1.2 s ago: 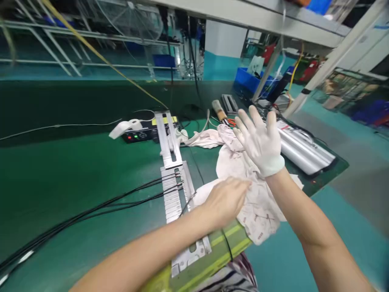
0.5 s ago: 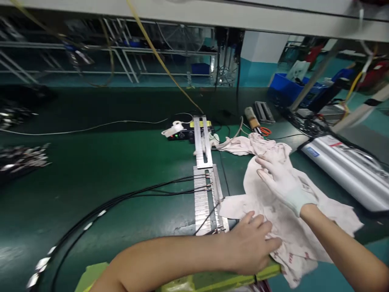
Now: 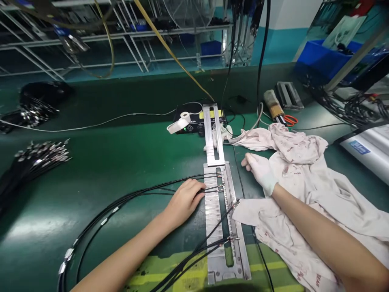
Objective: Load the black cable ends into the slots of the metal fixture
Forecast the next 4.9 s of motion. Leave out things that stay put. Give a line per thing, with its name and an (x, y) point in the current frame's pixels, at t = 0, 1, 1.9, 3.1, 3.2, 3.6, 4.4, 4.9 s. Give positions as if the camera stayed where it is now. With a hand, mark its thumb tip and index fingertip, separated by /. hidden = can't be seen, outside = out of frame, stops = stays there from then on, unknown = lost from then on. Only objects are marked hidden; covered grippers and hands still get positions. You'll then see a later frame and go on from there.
looped black cables with white labels: (109, 211) (139, 185) (134, 190) (134, 193) (133, 195) (127, 205) (141, 196) (117, 205)
left hand: (202, 192)/(205, 190) (202, 181)/(210, 179) (199, 192)/(206, 188) (197, 188)/(209, 184) (198, 190)/(209, 183) (212, 187)/(222, 184) (158, 182)/(157, 177) (172, 180)/(172, 183)
right hand: (247, 155)/(242, 165) (235, 164)/(228, 163) (232, 173)/(222, 174) stops

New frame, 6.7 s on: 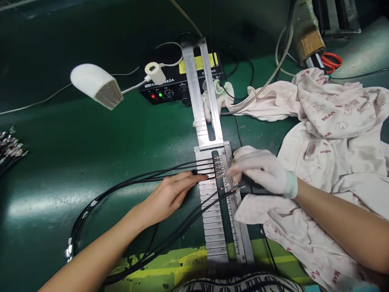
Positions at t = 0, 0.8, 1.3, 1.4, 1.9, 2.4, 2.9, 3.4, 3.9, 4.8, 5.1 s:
looped black cables with white labels: (91, 205) (101, 201) (102, 199) (103, 199) (107, 198) (109, 199) (103, 206) (46, 251) (21, 217) (57, 188) (75, 181)
left hand: (191, 184)/(207, 179) (190, 187)/(207, 180) (192, 186)/(207, 179) (193, 184)/(208, 180) (186, 191)/(202, 179) (207, 183)/(220, 171) (198, 198)/(209, 188) (144, 260)/(130, 245) (142, 210)/(145, 198) (199, 189)/(202, 187) (202, 189)/(206, 185)
right hand: (245, 170)/(229, 177) (242, 164)/(226, 169) (246, 155)/(233, 161) (245, 154)/(232, 159) (244, 156)/(229, 160) (243, 156)/(227, 160) (242, 156)/(227, 160) (223, 203)/(218, 198) (217, 237)/(211, 226) (243, 181)/(235, 177) (243, 178)/(235, 174)

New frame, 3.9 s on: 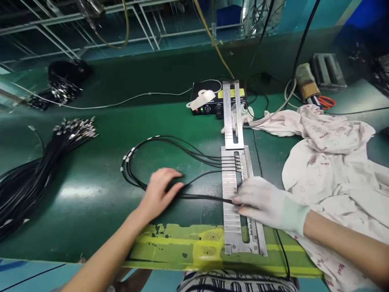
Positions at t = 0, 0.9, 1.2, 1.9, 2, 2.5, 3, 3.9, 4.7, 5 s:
looped black cables with white labels: (128, 160) (152, 147) (159, 146) (168, 144) (168, 145) (177, 142) (175, 145) (159, 150) (164, 147) (164, 147)
left hand: (180, 181)/(181, 175) (223, 174)/(226, 172) (225, 176)/(229, 173) (219, 178)/(229, 172) (217, 181)/(229, 172) (220, 182)/(232, 171) (230, 180)/(240, 174) (219, 179)/(228, 174) stops
right hand: (238, 206)/(231, 200) (258, 171)/(252, 168) (258, 169)/(252, 166) (258, 168)/(252, 165) (258, 168)/(252, 165) (258, 165)/(252, 164) (258, 164)/(251, 166) (258, 166)/(251, 166) (257, 172)/(250, 172) (257, 168)/(250, 169)

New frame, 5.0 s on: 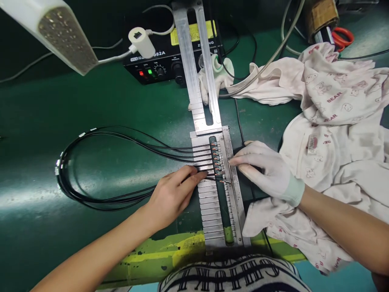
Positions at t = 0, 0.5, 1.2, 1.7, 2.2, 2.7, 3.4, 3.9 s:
looped black cables with white labels: (60, 165) (62, 162) (56, 168) (49, 177) (49, 176) (55, 170) (60, 169) (68, 167)
left hand: (193, 183)/(206, 174) (196, 182)/(206, 176) (201, 185)/(216, 173) (205, 205)/(209, 203) (193, 190)/(208, 180) (198, 190)/(209, 180) (206, 191)/(219, 180) (204, 189)/(215, 179)
right hand: (240, 165)/(231, 165) (228, 196)/(221, 198) (229, 216)/(228, 213) (239, 181)/(229, 183) (237, 176)/(229, 178) (236, 175)/(227, 176) stops

